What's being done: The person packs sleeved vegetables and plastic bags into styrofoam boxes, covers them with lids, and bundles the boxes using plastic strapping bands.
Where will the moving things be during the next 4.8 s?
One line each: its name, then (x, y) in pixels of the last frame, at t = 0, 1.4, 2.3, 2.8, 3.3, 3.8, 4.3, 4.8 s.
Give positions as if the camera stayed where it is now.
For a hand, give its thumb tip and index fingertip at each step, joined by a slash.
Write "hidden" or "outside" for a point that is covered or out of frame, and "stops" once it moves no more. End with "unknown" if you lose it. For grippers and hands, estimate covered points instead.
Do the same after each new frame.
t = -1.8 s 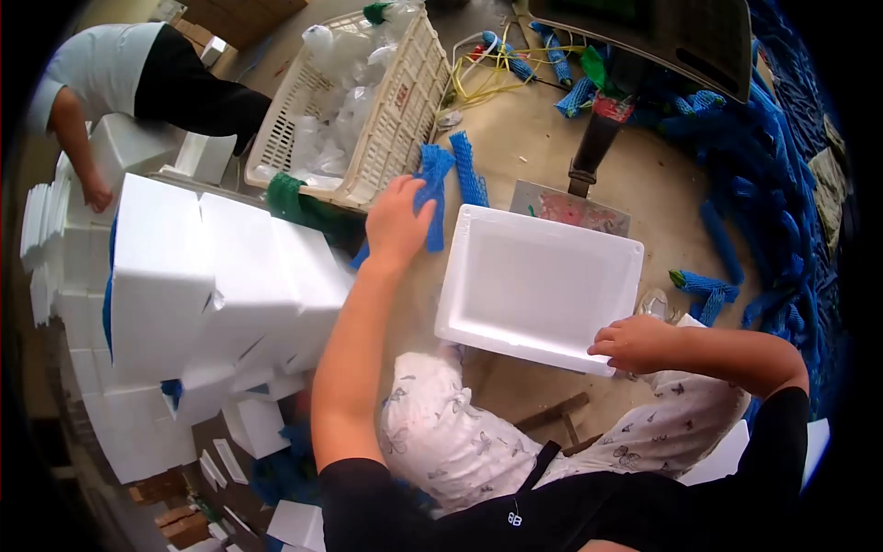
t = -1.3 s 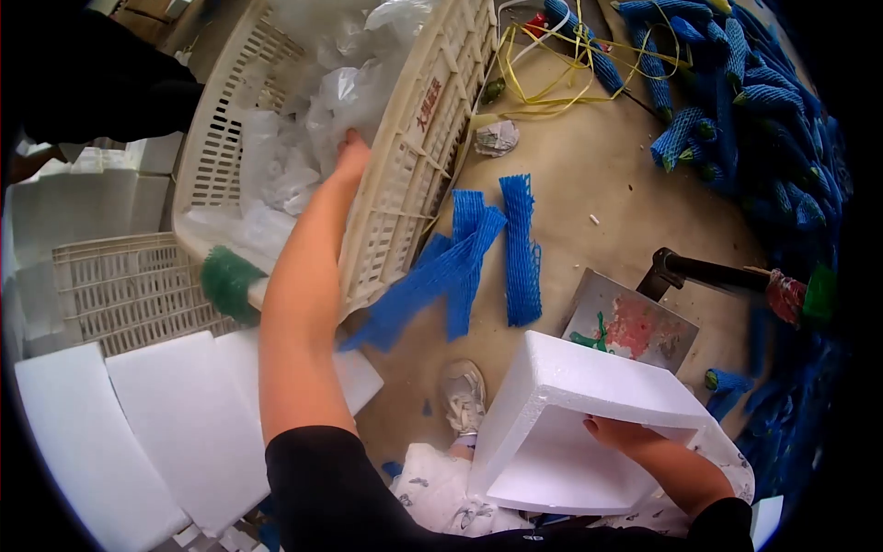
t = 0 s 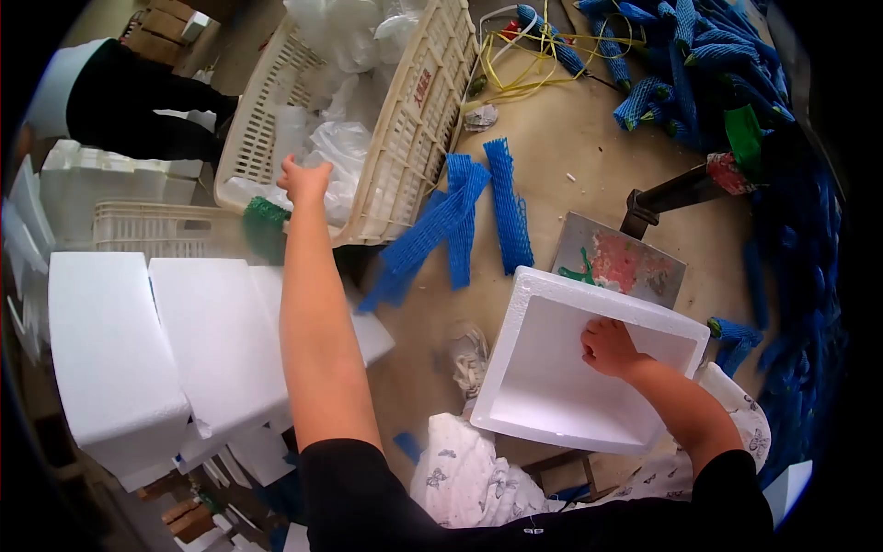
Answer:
white styrofoam box: (586, 362) (649, 262) (649, 262) (649, 262) (554, 393) (590, 409) (599, 419) (611, 472)
white plastic bag: (335, 159) (591, 521) (581, 535) (493, 547) (504, 499) (516, 527) (521, 508) (552, 515)
left hand: (341, 159)/(303, 160) (559, 538)/(566, 518) (561, 523)/(558, 494) (478, 527)/(527, 516) (491, 489)/(525, 473) (503, 514)/(539, 498) (519, 501)/(551, 480) (563, 517)/(552, 468)
right hand: (587, 353)/(590, 349) (647, 488)/(616, 451) (587, 536)/(581, 487) (530, 406)/(533, 375) (650, 399)/(642, 401) (673, 399)/(660, 403) (664, 405)/(660, 394) (616, 476)/(617, 443)

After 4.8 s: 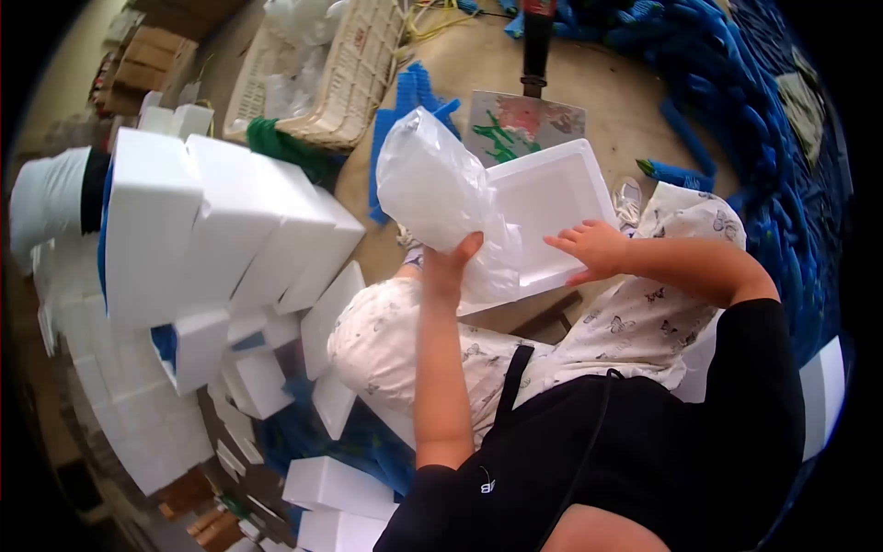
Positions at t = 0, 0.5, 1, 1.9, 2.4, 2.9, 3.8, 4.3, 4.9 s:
white styrofoam box: (531, 224) (545, 159) (551, 176) (557, 170) (549, 159) (567, 200) (535, 142) (556, 150) (535, 160)
white plastic bag: (444, 200) (534, 211) (540, 207) (550, 200) stops
pair of blue-sleeved gourds: hidden hidden hidden (683, 214) (667, 189) (548, 60) (520, 159) (519, 161) (512, 165)
pair of blue-sleeved gourds: hidden (687, 135) (687, 135) (687, 135) (687, 135) (687, 135) (687, 135) (687, 135) (663, 83)
left hand: (477, 237)/(460, 208) (518, 220)/(530, 191) (509, 255)/(520, 223) (506, 249)/(525, 232) (500, 237)/(519, 223) (503, 230)/(523, 215) (522, 236)/(539, 212) (529, 194)/(527, 182) (517, 208)/(511, 205)
right hand: (570, 279)/(553, 237) (551, 251)/(570, 241) (638, 201)/(622, 182) (689, 229)/(684, 205) (671, 204)/(672, 170) (602, 114)/(606, 53) (529, 178)/(515, 139) (679, 134)/(683, 120) (657, 90)/(664, 93)

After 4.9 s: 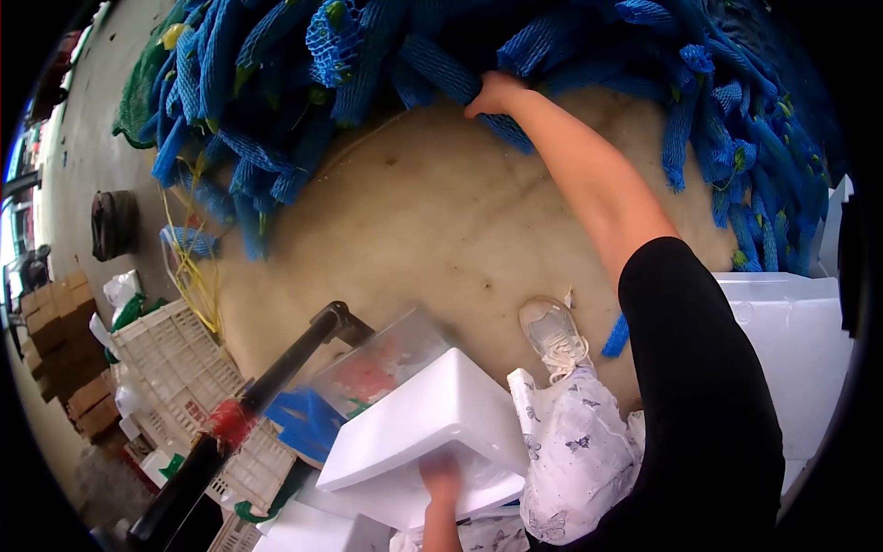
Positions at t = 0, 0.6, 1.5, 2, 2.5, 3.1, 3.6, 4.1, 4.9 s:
white styrofoam box: (425, 444) (425, 440) (433, 454) (431, 445) (434, 457) (428, 442) (434, 443) (437, 443) (422, 472)
pair of blue-sleeved gourds: (411, 433) (409, 432) (437, 443) (406, 433) hidden hidden hidden hidden hidden
pair of blue-sleeved gourds: (469, 91) (536, 249) (389, 501) (431, 427) (409, 446) hidden hidden hidden hidden
pair of blue-sleeved gourds: hidden hidden hidden hidden (655, 147) (589, 73) (553, 54) (536, 229) outside
left hand: (451, 456)/(443, 446) (446, 455)/(440, 442) (425, 464)/(415, 459) (425, 461)/(418, 459) (445, 458)/(432, 443) (464, 450)/(452, 428) (475, 441)/(457, 421) (467, 433)/(448, 414) (474, 459)/(462, 443)
right hand: (471, 118)/(481, 99) (556, 283)/(545, 238) (459, 498)/(439, 513) (465, 437)/(463, 430) (458, 465)/(452, 461) (579, 78)/(572, 59) (560, 67)/(522, 18) (521, 266)/(481, 225) (480, 506)/(401, 491)

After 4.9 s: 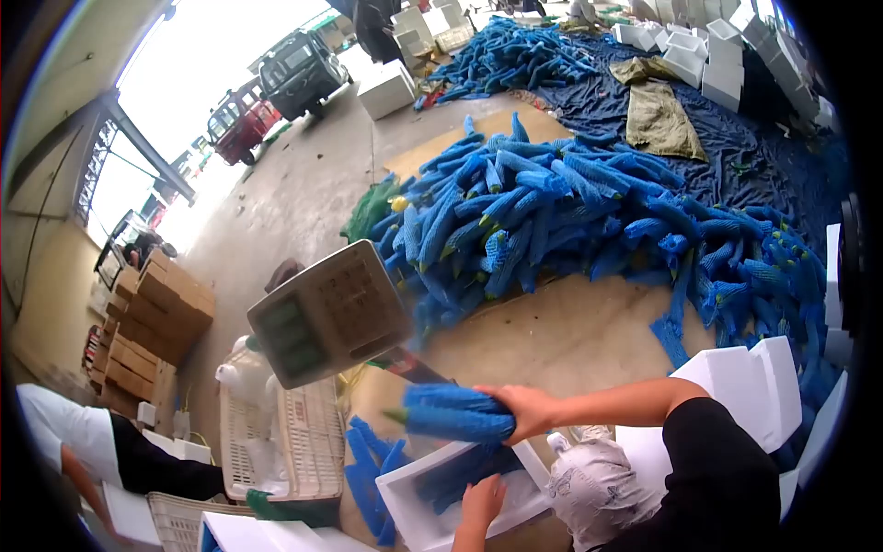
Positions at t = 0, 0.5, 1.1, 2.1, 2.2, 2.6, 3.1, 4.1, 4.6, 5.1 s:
white styrofoam box: (462, 490) (458, 489) (460, 486) (457, 483) (456, 483) (458, 492) (458, 498) (482, 475) (486, 481) (486, 485)
pair of blue-sleeved gourds: (455, 414) (448, 489) (465, 473) (462, 471) (463, 470) (464, 488) (467, 487) (461, 475) hidden hidden
blue-sleeved gourd: hidden hidden hidden hidden hidden hidden hidden hidden (623, 271) (599, 297)
left hand: (505, 488)/(500, 474) (437, 518)/(419, 490) (457, 507)/(437, 470) (424, 492)/(428, 495) (415, 480)/(421, 485) (407, 519)/(415, 498) (423, 513)/(430, 502) (490, 477)/(474, 453) (481, 485)/(467, 465) (485, 485)/(459, 467)
right hand: (509, 440)/(478, 390) (482, 494)/(434, 477) (509, 447)/(493, 411) (517, 444)/(498, 408) (517, 442)/(498, 407) (509, 446)/(486, 416) (506, 447)/(483, 418) (501, 419)/(484, 396) (610, 264)/(599, 251) (585, 294)/(582, 260)

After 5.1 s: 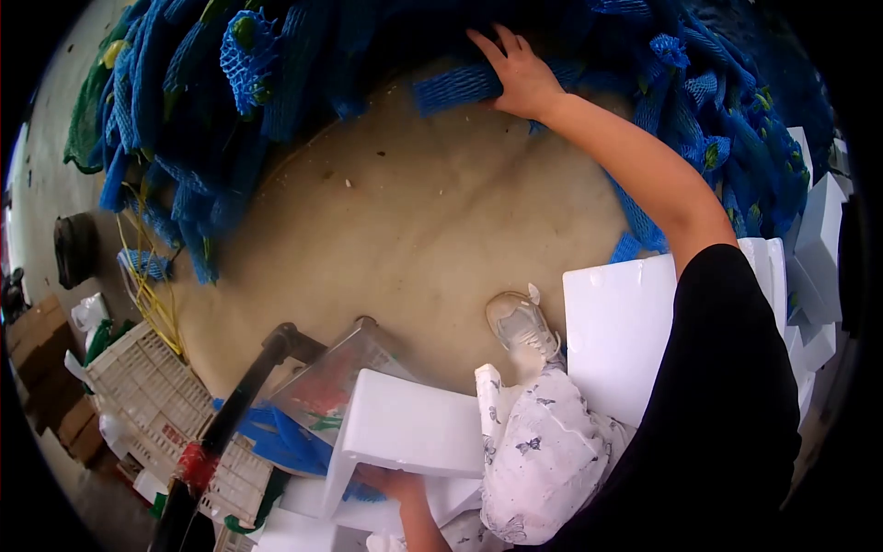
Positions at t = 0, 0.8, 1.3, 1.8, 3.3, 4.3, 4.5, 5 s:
white styrofoam box: (407, 453) (406, 449) (395, 476) (392, 468) (401, 470) (407, 454) stops
blue-sleeved gourd: hidden (460, 90) (330, 444) (411, 476) hidden hidden hidden hidden
blue-sleeved gourd: (490, 83) (481, 182) (481, 182) (481, 182) (438, 436) hidden hidden hidden
blue-sleeved gourd: hidden hidden hidden hidden (649, 321) (591, 191) (527, 278) (527, 278)
pair of blue-sleeved gourds: hidden hidden hidden hidden hidden (655, 131) (614, 135) (573, 191)
left hand: (405, 447)/(363, 445) (408, 445)/(376, 442) (399, 471)/(376, 461) (411, 498)/(390, 493) (403, 497)/(386, 479) (448, 486)/(424, 465) stops
right hand: (486, 103)/(476, 34) (471, 154)/(483, 84) (370, 456)/(340, 436) (426, 464)/(400, 470) (446, 480)/(438, 479) (581, 193)/(603, 161) (600, 118)/(636, 106) (557, 235)/(563, 188)

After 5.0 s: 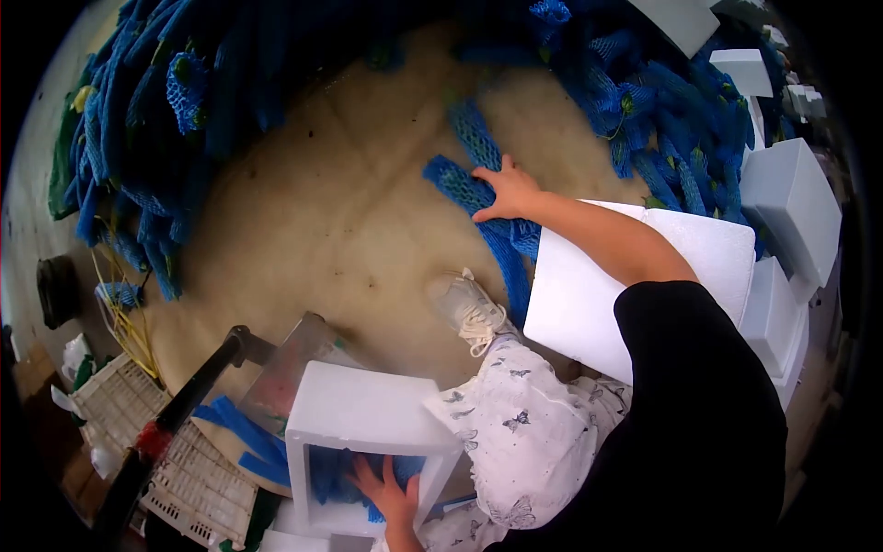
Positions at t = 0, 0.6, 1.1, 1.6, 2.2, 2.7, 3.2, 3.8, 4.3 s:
white styrofoam box: (370, 448) (378, 446) (369, 442) (346, 465) (357, 471) (366, 450) (362, 449) (361, 453) (356, 479)
pair of blue-sleeved gourds: (490, 166) (482, 123) (465, 138) (350, 543) (380, 476) (376, 484) (373, 483) (372, 481) (390, 530)
pair of blue-sleeved gourds: hidden hidden hidden hidden hidden (194, 99) (321, 197) (321, 189) (333, 529)
left hand: (417, 478)/(384, 457) (420, 480)/(389, 458) (416, 472)/(388, 451) (432, 496)/(402, 485) (377, 465)/(329, 463) (382, 464)/(343, 456) (379, 464)/(337, 458) (376, 456)/(331, 451) outside
right hand: (477, 207)/(477, 163) (485, 80)/(479, 57) (472, 174)/(437, 121) (369, 541)/outside (317, 453)/(297, 456) (197, 84)/(186, 74) (372, 184)/(352, 159) (362, 221)/(354, 181) (420, 511)/(371, 514)

